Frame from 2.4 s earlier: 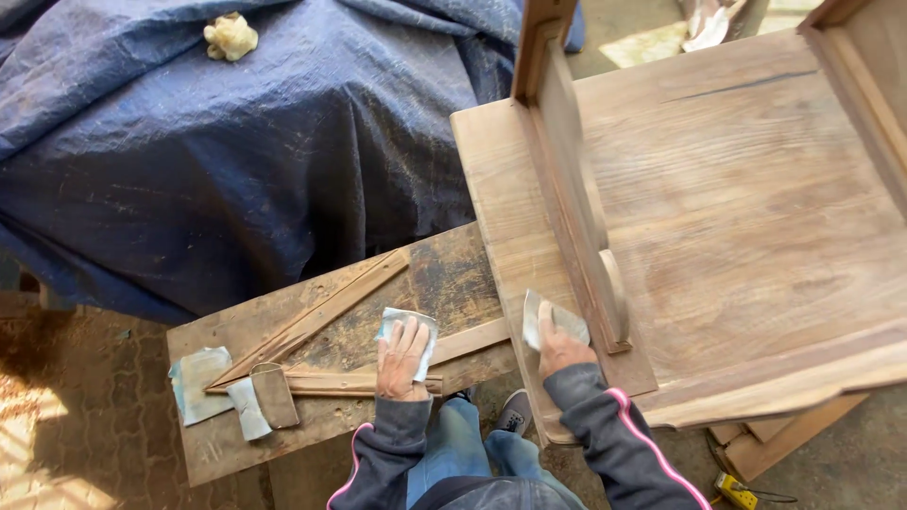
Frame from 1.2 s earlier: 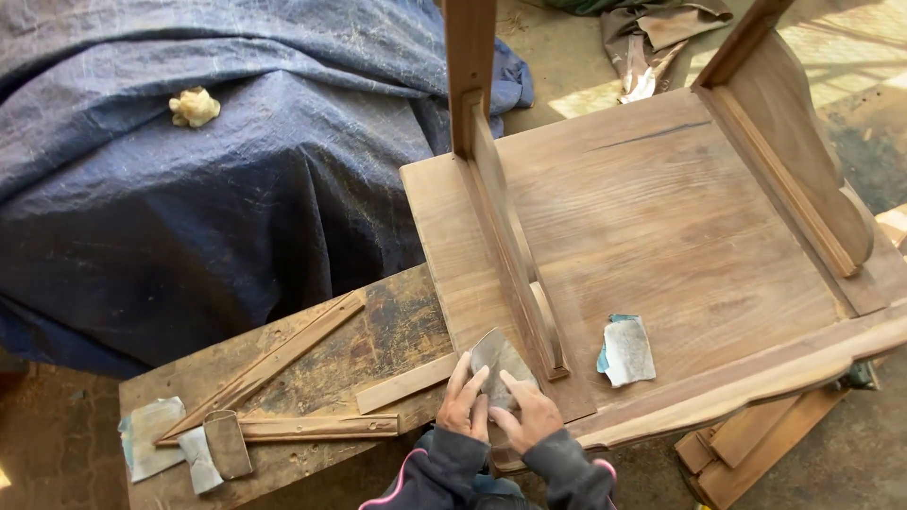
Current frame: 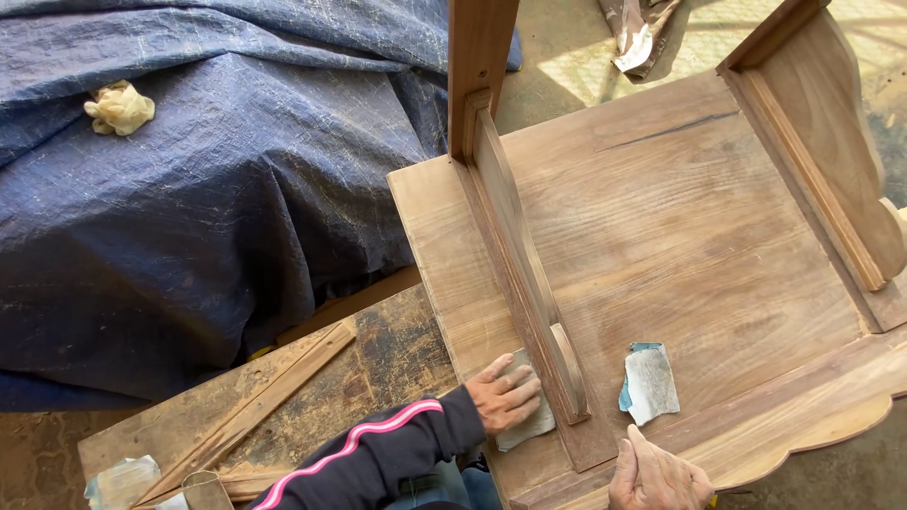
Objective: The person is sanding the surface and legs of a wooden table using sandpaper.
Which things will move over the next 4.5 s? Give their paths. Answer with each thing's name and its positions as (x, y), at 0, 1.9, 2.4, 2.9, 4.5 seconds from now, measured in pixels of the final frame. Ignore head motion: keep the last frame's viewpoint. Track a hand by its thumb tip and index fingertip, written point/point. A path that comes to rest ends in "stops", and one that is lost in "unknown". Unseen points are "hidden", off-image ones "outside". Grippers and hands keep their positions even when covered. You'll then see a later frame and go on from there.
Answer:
grey folded sandpaper pad: (522, 404) (441, 224) (436, 202) (412, 184) (462, 294)
left hand: (514, 403)/(535, 390) (468, 274)/(478, 267) (465, 233)/(465, 231) (447, 215)/(445, 211) (493, 331)/(497, 326)

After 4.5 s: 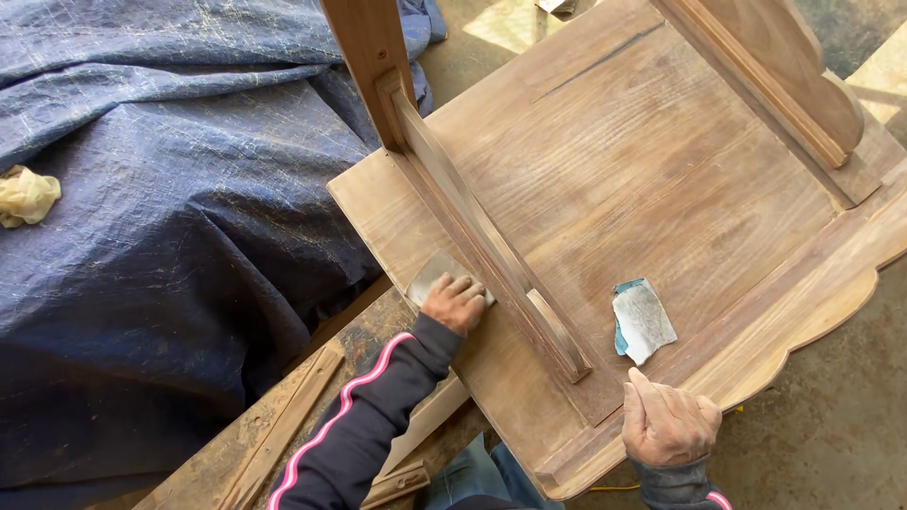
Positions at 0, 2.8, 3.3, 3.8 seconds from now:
grey folded sandpaper pad: (445, 285) (441, 297) (433, 286) (457, 342)
left hand: (485, 313)/(488, 306) (450, 306)/(438, 269) (454, 301)/(429, 261) (481, 348)/(459, 315)

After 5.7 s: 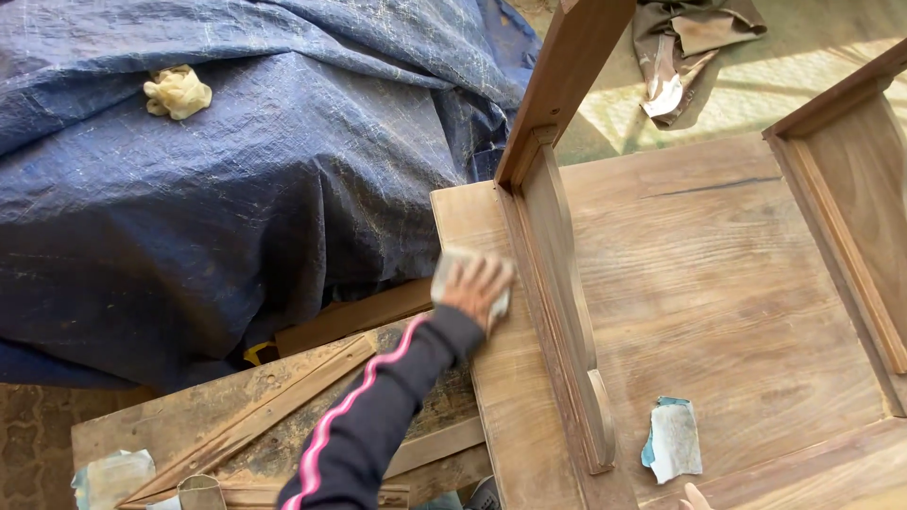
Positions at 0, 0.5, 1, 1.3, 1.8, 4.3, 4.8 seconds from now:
grey folded sandpaper pad: (469, 280) (464, 274) (466, 288) (466, 277) (492, 362) hidden (547, 502)
worn white and teal sandpaper piece: (673, 439) (673, 439) (673, 439) (673, 439) (673, 439) (558, 209) (577, 328)
left hand: (501, 315)/(510, 271) (493, 303)/(502, 265) (490, 315)/(506, 272) (504, 310)/(508, 268) (507, 416)/(540, 387) unknown

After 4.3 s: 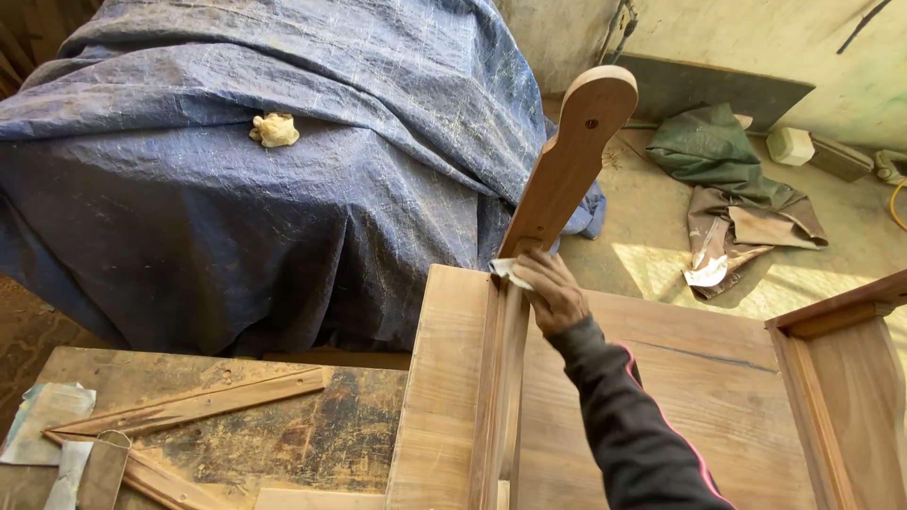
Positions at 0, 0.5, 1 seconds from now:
worn white and teal sandpaper piece: (510, 272) (493, 386) (489, 475)
right hand: (528, 284)/(516, 266) (518, 387)/(496, 372) (506, 488)/(486, 474)

